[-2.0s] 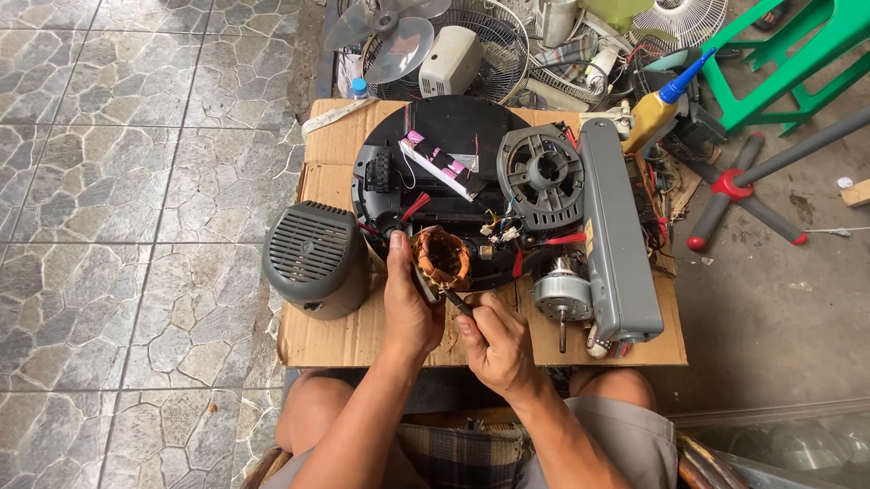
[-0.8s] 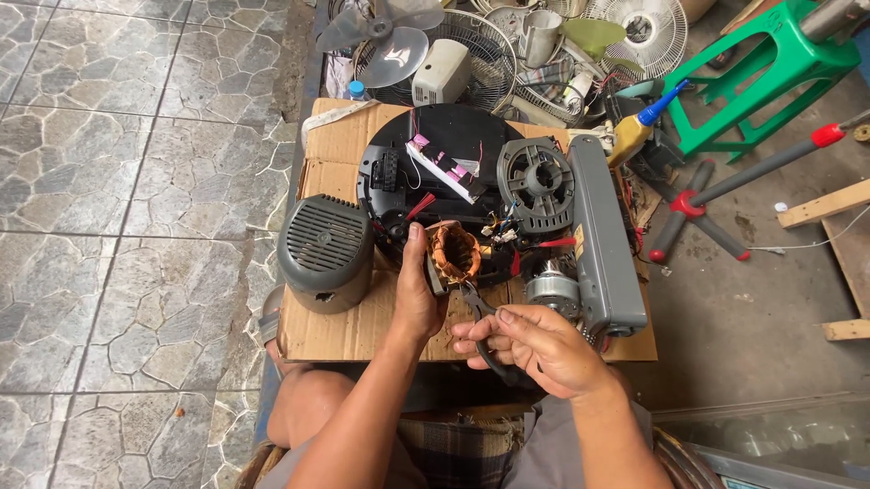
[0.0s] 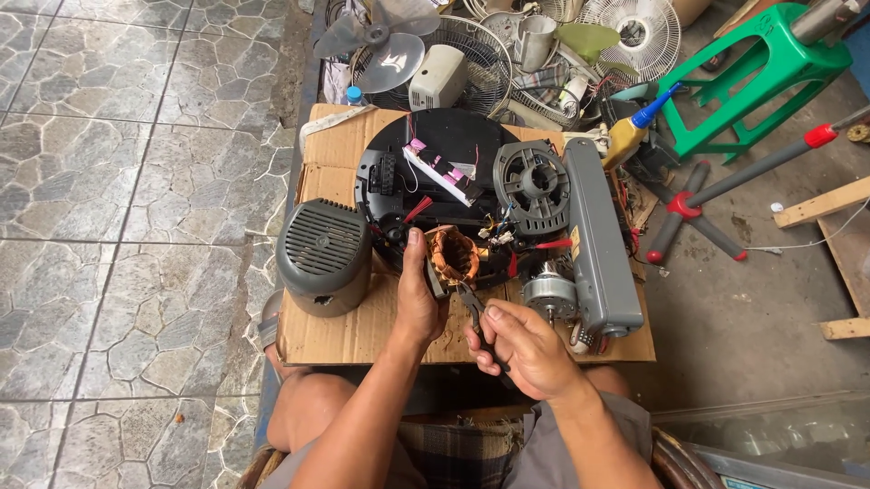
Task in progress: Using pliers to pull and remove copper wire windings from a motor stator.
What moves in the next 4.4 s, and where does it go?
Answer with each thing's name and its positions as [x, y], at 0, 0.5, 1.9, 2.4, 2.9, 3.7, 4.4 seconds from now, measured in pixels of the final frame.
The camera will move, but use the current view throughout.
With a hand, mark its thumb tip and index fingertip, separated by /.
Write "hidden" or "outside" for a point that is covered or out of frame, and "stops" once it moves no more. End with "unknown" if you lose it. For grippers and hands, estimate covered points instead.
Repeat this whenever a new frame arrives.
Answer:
motor stator with copper windings: [451, 258] [450, 260] [461, 267] [464, 270] [471, 285] [456, 265] [461, 267]
black-handled pliers: [477, 314] [471, 300] [486, 322] [487, 323] [509, 327] [497, 328] [504, 321]
left hand: [413, 231]/[459, 229] [422, 234]/[424, 229] [426, 232]/[465, 231] [431, 235]/[475, 237] [458, 259]/[494, 252] [420, 238]/[458, 233] [424, 238]/[464, 235]
right hand: [490, 312]/[493, 339] [474, 314]/[488, 322] [504, 331]/[482, 347] [507, 329]/[491, 350] [522, 311]/[520, 335] [504, 335]/[485, 338] [510, 329]/[490, 326]

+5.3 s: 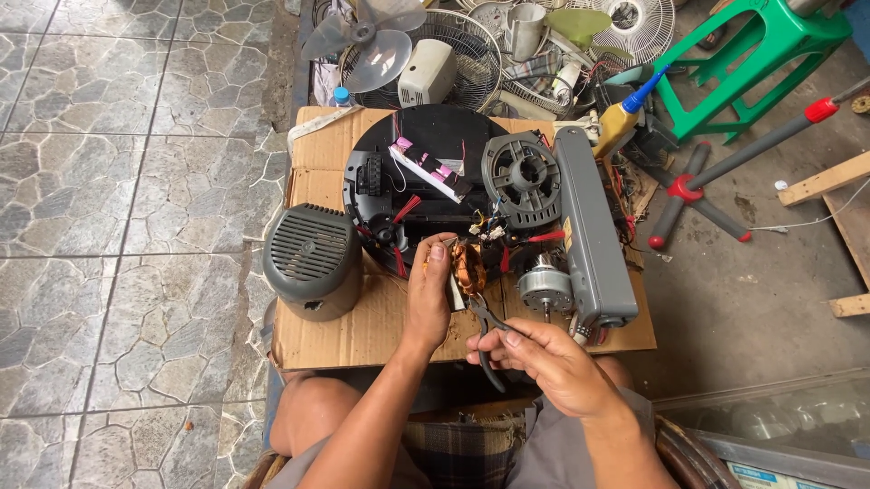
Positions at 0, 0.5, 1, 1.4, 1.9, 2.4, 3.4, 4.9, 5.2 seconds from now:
motor stator with copper windings: [464, 269] [463, 270] [460, 267] [457, 260] [460, 263] [460, 264] [441, 260] [461, 262] [456, 262]
left hand: [439, 248]/[457, 239] [438, 248]/[453, 239] [436, 249]/[448, 237] [452, 253]/[443, 236] [428, 250]/[443, 237] [439, 254]/[446, 236] [442, 262]/[421, 234] [427, 253]/[451, 235] [416, 238]/[450, 230]
right hand: [507, 336]/[481, 343] [514, 330]/[505, 352] [506, 330]/[488, 349] [500, 330]/[485, 342] [503, 328]/[481, 330] [504, 327]/[485, 338] [493, 326]/[503, 346] [516, 332]/[491, 347] [509, 327]/[481, 349]

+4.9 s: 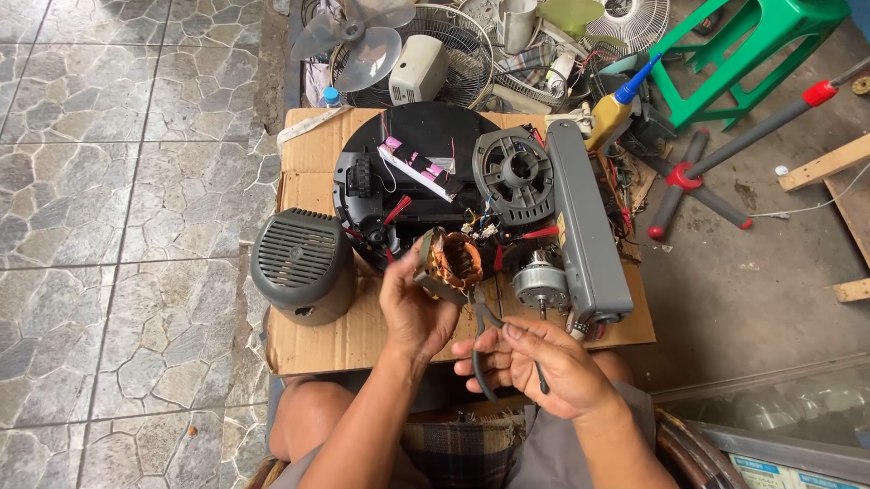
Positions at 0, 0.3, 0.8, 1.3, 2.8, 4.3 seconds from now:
black-handled pliers: [484, 319] [476, 321] [475, 318] [471, 317] [469, 310] [465, 319]
left hand: [415, 256]/[440, 236] [404, 241]/[439, 231] [419, 251]/[444, 238] [413, 254]/[457, 239] [412, 249]/[441, 242] [406, 256]/[447, 238]
right hand: [507, 333]/[482, 349] [500, 328]/[472, 351] [503, 320]/[475, 342] [494, 319]/[472, 339] [481, 318]/[475, 346] [486, 319]/[470, 337]

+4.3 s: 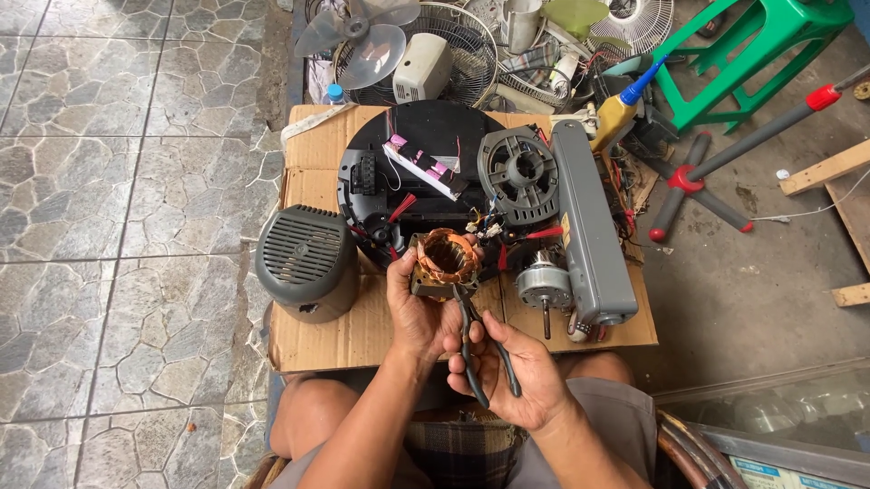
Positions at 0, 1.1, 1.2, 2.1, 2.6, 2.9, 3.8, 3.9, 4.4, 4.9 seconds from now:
black-handled pliers: [469, 316] [473, 301] [474, 301] [479, 308] [477, 309] [483, 304] [480, 309] [475, 313] [483, 308] [484, 310]
left hand: [411, 252]/[452, 235] [422, 246]/[433, 242] [425, 247]/[434, 242] [423, 245]/[437, 247] [423, 244]/[431, 248] [427, 246]/[426, 242] [434, 250]/[427, 245] [425, 248]/[420, 247] stops

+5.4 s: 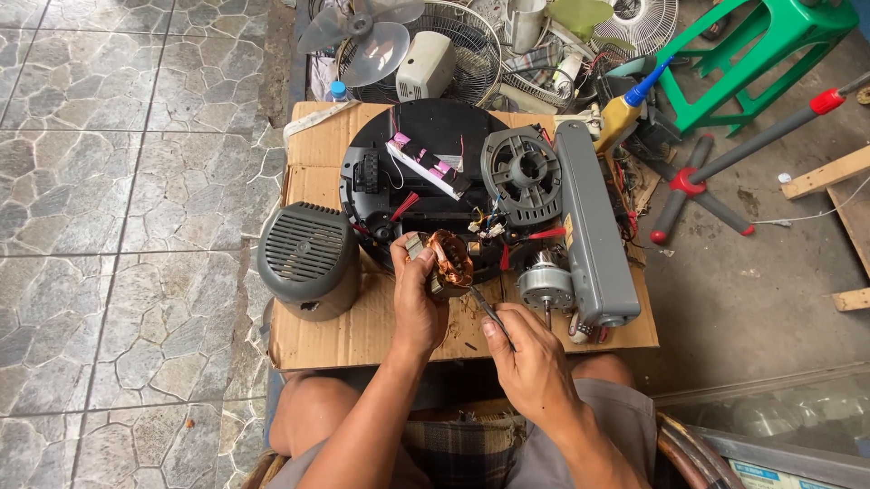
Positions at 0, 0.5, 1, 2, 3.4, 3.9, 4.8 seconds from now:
black-handled pliers: [488, 310] [488, 304] [530, 314] [487, 324] [488, 312] [482, 311] [480, 303]
left hand: [426, 254]/[420, 239] [428, 252]/[424, 241] [417, 252]/[417, 239] [429, 253]/[429, 246] [452, 262]/[440, 242] [431, 262]/[424, 247] [433, 263]/[425, 250]
right hand: [490, 325]/[489, 328] [501, 322]/[490, 337] [528, 304]/[520, 328] [489, 336]/[504, 361] [501, 328]/[493, 339] [491, 325]/[476, 339] [488, 319]/[507, 341]

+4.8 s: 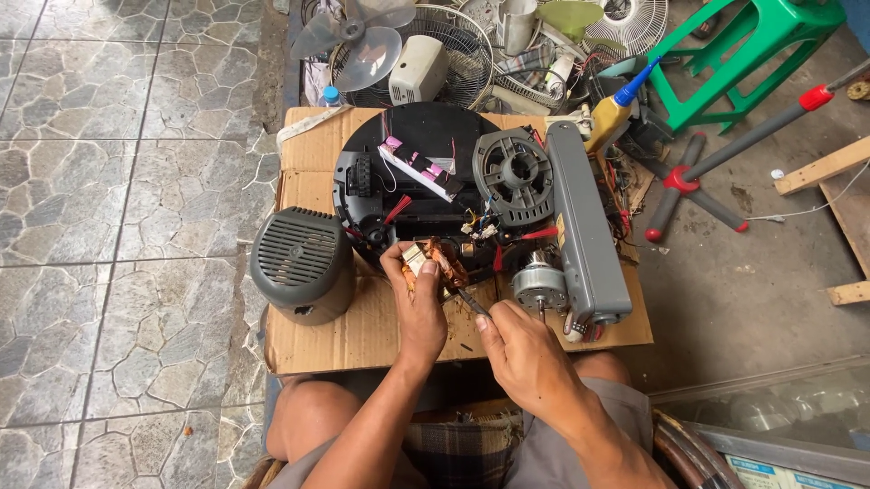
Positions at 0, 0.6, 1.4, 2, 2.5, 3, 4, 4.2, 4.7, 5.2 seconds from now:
left hand: [426, 265]/[418, 253] [420, 258]/[425, 255] [424, 259]/[425, 251] [427, 263]/[415, 251] [413, 258]/[424, 260] [429, 268]/[422, 251] [408, 260]/[407, 246] [410, 261]/[411, 246] [427, 265]/[414, 242] [425, 266]/[413, 249]
right hand: [481, 320]/[500, 341] [477, 315]/[471, 336] [483, 327]/[468, 329] [478, 316]/[501, 344] [480, 312]/[473, 325] [486, 331]/[469, 349] [475, 328]/[464, 340] [474, 330]/[457, 339] [475, 323]/[491, 351] [475, 322]/[492, 344]

